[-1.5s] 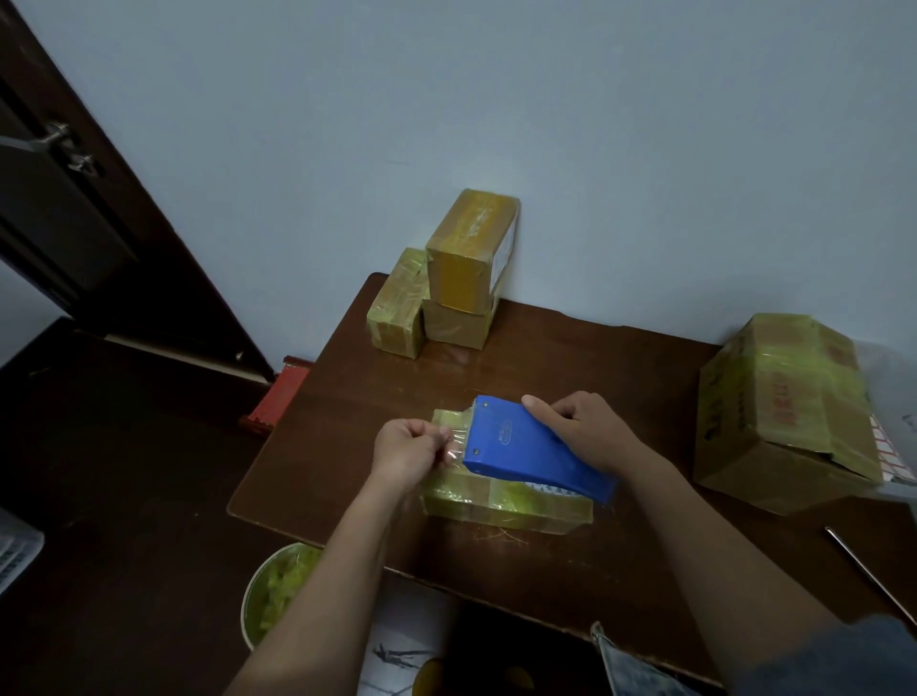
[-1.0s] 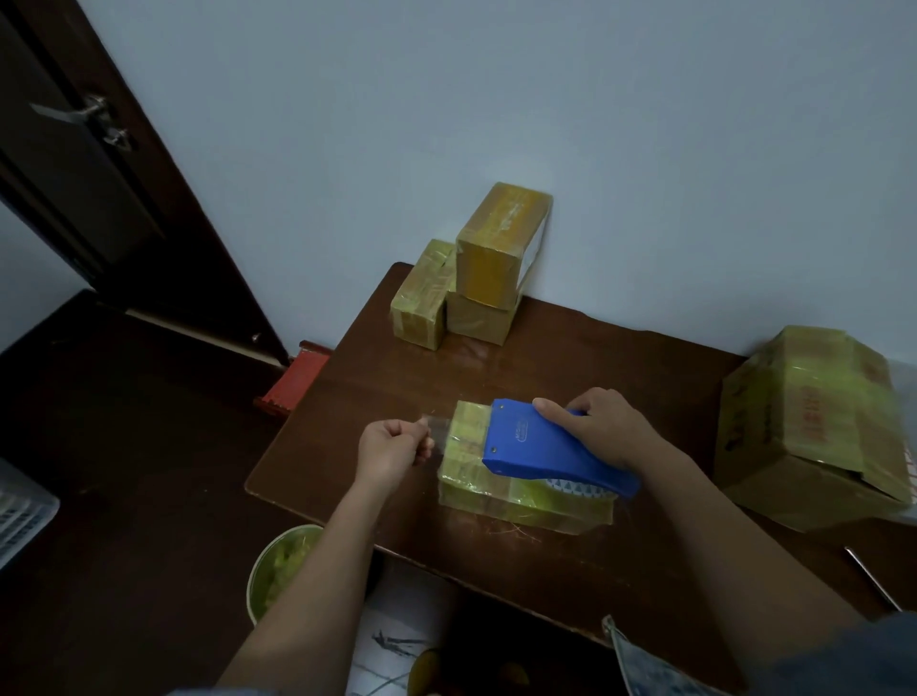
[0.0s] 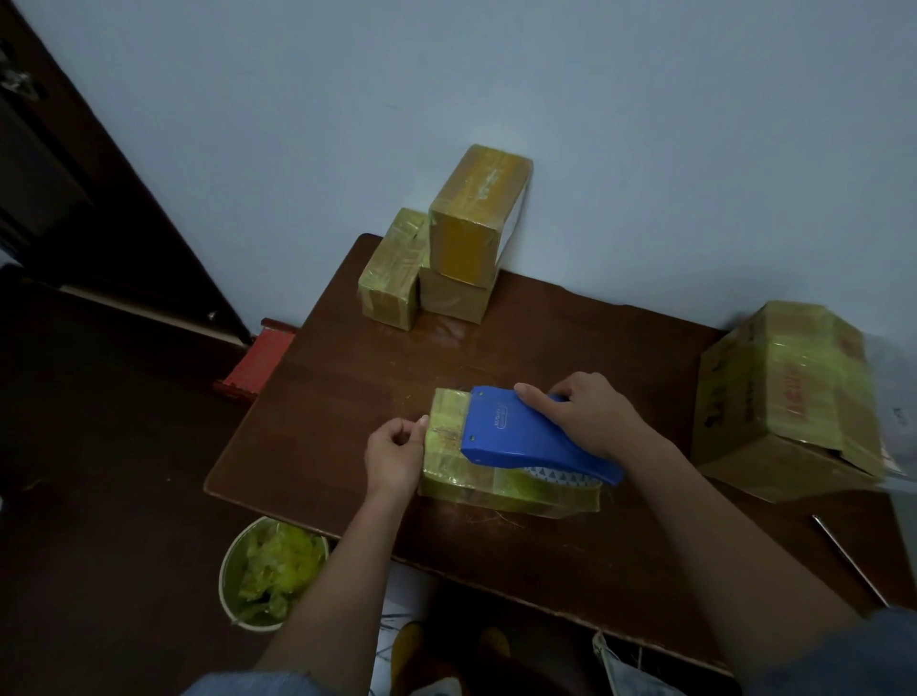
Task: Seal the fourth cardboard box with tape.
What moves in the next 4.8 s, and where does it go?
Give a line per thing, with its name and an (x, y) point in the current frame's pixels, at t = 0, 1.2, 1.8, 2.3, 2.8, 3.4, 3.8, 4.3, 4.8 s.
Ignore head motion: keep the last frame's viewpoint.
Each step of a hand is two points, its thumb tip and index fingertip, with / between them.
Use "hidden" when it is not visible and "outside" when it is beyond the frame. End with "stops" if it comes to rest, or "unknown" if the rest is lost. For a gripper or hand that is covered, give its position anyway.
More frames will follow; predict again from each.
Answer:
blue tape dispenser: (533, 433) (516, 437) (554, 433) (560, 439) (552, 438) (542, 440) (548, 437) (580, 443) (576, 443)
left hand: (423, 419)/(425, 443) (459, 476)/(441, 405) (454, 473)/(439, 404) (453, 472)/(438, 403) (448, 464)/(441, 409) (445, 483)/(464, 411) (460, 474)/(462, 409) (462, 467)/(474, 408) (465, 485)/(484, 408)
right hand: (516, 384)/(537, 423) (548, 469)/(510, 392) (592, 450)/(540, 386) (596, 456)/(543, 395) (581, 459)/(545, 394) (563, 460)/(536, 392) (574, 459)/(542, 395) (602, 462)/(576, 400) (596, 459)/(570, 396)

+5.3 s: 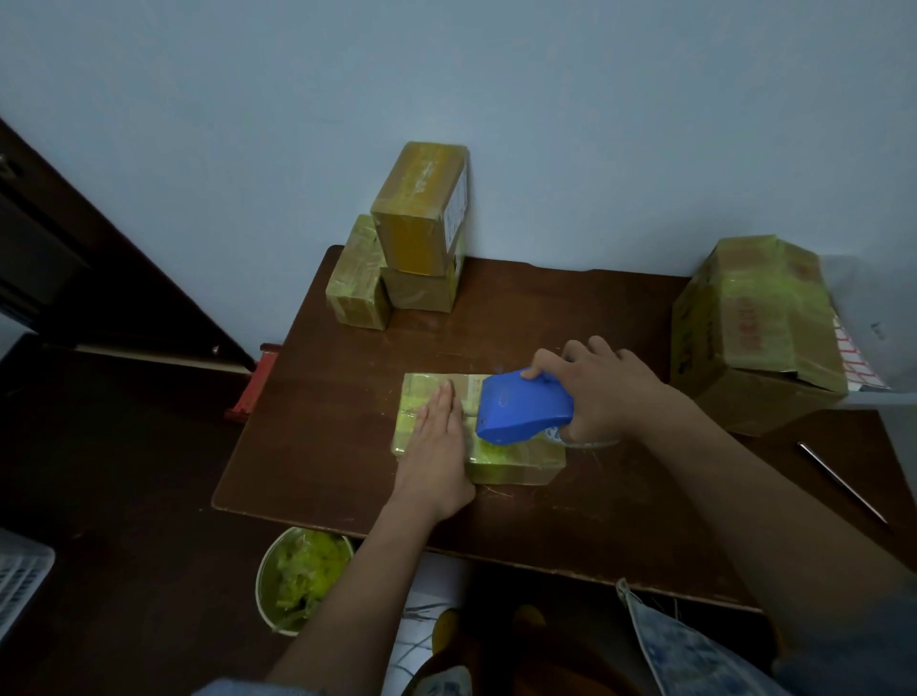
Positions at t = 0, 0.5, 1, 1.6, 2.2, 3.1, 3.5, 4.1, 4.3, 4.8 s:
small cardboard box with yellow tape: (476, 428) (477, 424) (479, 423) (480, 425) (477, 424) (480, 423) (480, 422) (467, 414) (458, 411) (459, 408)
blue tape dispenser: (527, 408) (532, 404) (591, 402) (593, 405) (596, 402) (603, 418) (602, 418) (585, 424) (572, 425) (623, 431)
left hand: (458, 469)/(454, 384) (452, 459)/(459, 380) (456, 464)/(480, 383) (461, 473)/(481, 386) (460, 467)/(464, 380) (454, 454)/(486, 383) (477, 468)/(502, 389) (484, 474)/(510, 390) (477, 412)/(500, 374) (502, 408)/(504, 369)
right hand: (551, 422)/(524, 362) (549, 416)/(502, 362) (608, 403)/(558, 358) (614, 413)/(562, 358) (608, 409)/(563, 355) (615, 433)/(585, 376) (605, 435)/(588, 374) (601, 440)/(575, 377) (588, 447)/(562, 380) (636, 447)/(605, 389)

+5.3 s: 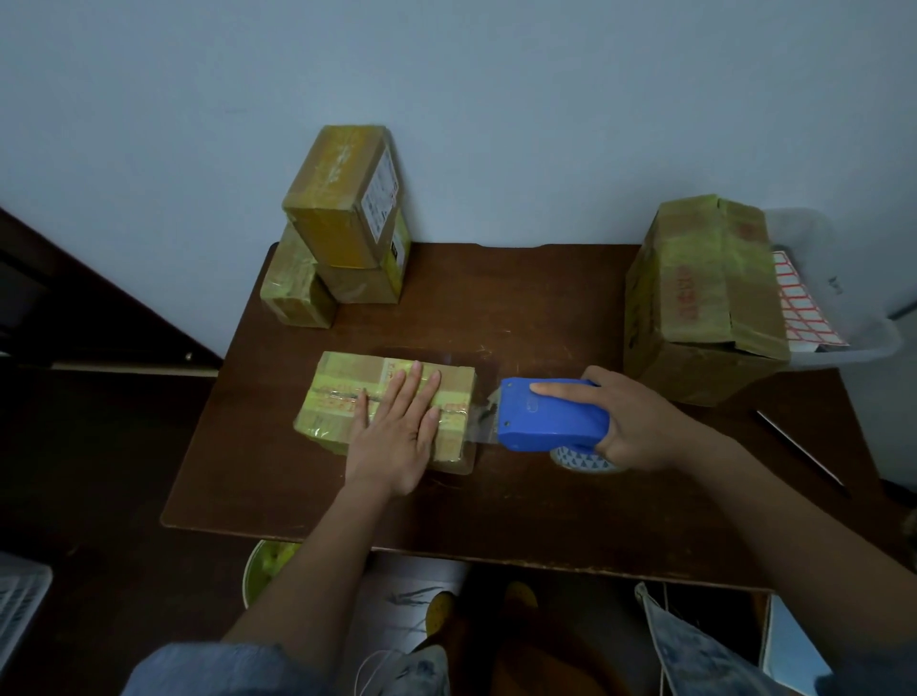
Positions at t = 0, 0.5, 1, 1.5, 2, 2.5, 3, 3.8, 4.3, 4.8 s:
small cardboard box with yellow tape: (390, 410) (390, 409) (389, 409) (388, 409) (388, 409) (384, 416) (383, 433) (382, 432) (385, 431) (380, 425)
blue tape dispenser: (556, 418) (558, 408) (573, 391) (566, 421) (580, 446) (562, 434) (547, 445) (550, 457) stops
left hand: (432, 407)/(433, 367) (438, 409)/(432, 365) (430, 404)/(431, 365) (432, 408)/(432, 366) (435, 407)/(430, 364) (434, 410)/(424, 369) (358, 411)/(353, 383) (310, 414)/(326, 425) (316, 401)/(296, 423) (364, 409)/(297, 417)
right hand: (571, 432)/(533, 379) (584, 424)/(538, 368) (607, 418)/(546, 354) (587, 431)/(538, 379) (593, 458)/(554, 405) (546, 464)/(541, 413) (521, 455)/(527, 410) (435, 405)/(468, 371) (414, 389)/(476, 385) (387, 409)/(460, 368)

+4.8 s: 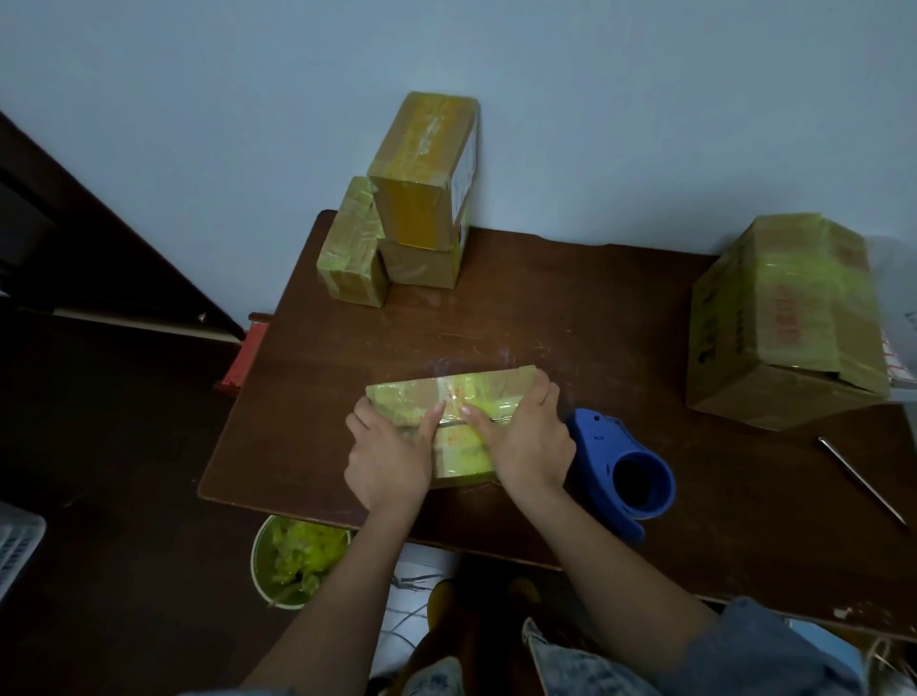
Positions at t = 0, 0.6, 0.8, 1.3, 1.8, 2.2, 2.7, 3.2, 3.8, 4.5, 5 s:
small cardboard box with yellow tape: (453, 419) (454, 427) (453, 425) (451, 428) (466, 450) (461, 441) (466, 439) (501, 399) (496, 389) (493, 381) (489, 380)
left hand: (441, 402)/(364, 401) (368, 410)/(364, 404) (380, 400)/(395, 425) (371, 410)/(389, 416) (405, 416)/(372, 375) (373, 406)/(402, 420) (383, 377)/(393, 414) (423, 395)/(428, 406) (521, 481)/(481, 379) (500, 474)/(432, 370) (481, 406)/(448, 368)
right hand: (463, 403)/(538, 368) (535, 390)/(536, 383) (528, 388)/(519, 388) (534, 387)/(522, 359) (516, 401)/(522, 404) (540, 385)/(530, 410) (541, 388)/(520, 399) (583, 414)/(572, 415) (505, 479)/(531, 393) (537, 448)/(548, 382) (496, 397)/(544, 353)

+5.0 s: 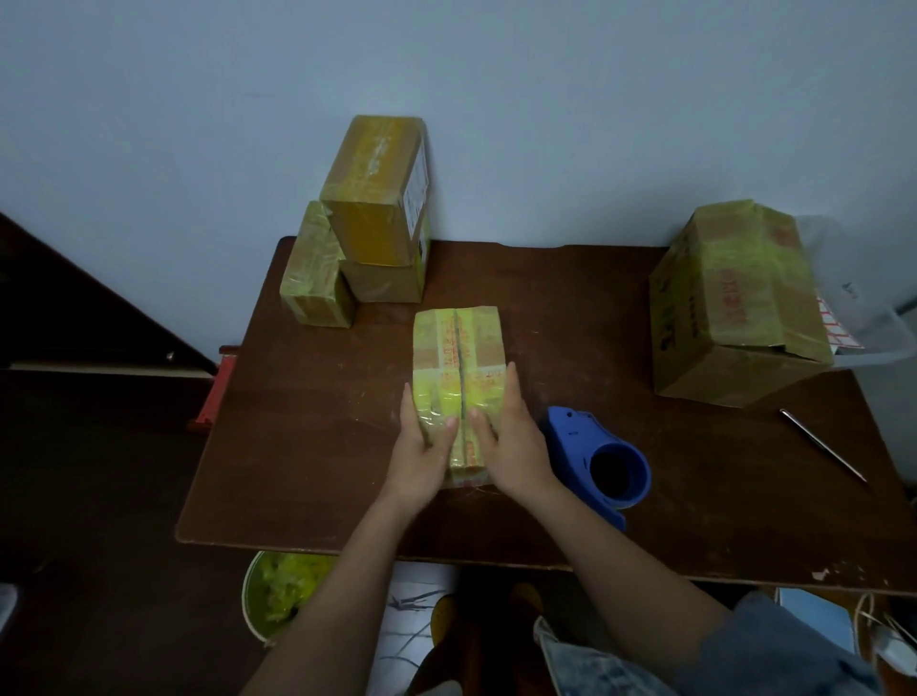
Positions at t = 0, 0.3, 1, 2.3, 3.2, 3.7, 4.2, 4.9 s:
blue tape dispenser: (599, 461) (599, 461) (599, 461) (594, 461) (555, 491) (528, 461) (523, 448) (572, 464)
left hand: (456, 415)/(419, 381) (436, 395)/(428, 404) (441, 344)/(409, 312) (472, 410)/(450, 363) (492, 435)/(504, 441) (474, 413)/(478, 433) (469, 405)/(470, 427) (408, 399)/(405, 410)
right hand: (468, 405)/(511, 356) (496, 380)/(506, 378) (462, 314)/(459, 306) (603, 488)/(608, 476) (580, 521)/(581, 520) (537, 546)/(558, 465) (529, 517)/(539, 399) (577, 496)/(561, 416)

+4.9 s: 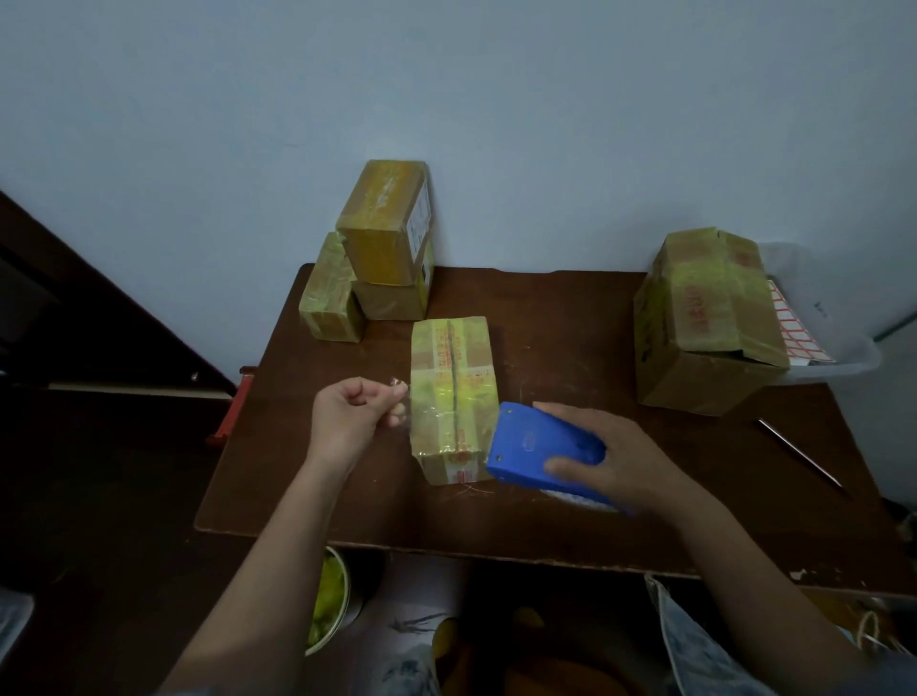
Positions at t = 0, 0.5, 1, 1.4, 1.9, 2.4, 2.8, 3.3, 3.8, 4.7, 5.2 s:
blue tape dispenser: (550, 455) (563, 447) (544, 446) (538, 444) (534, 445) (539, 444) (538, 442) (540, 446) (543, 445) (595, 441) (624, 440)
left hand: (402, 388)/(399, 398) (408, 432)/(408, 444) (395, 440)/(397, 457) (389, 441)/(392, 455) (394, 443)/(396, 459) (404, 453)/(403, 463) (412, 443)/(392, 413) (407, 436)/(409, 414) (463, 414)/(455, 379) (495, 434)/(462, 380) (502, 434)/(462, 380)
right hand: (541, 464)/(533, 403) (546, 430)/(551, 406) (523, 426)/(532, 405) (516, 424)/(526, 405) (510, 427)/(521, 410) (513, 427)/(524, 410) (514, 427)/(524, 410) (516, 428)/(523, 411) (521, 426)/(520, 421) (577, 421)/(567, 422) (591, 416)/(596, 415)

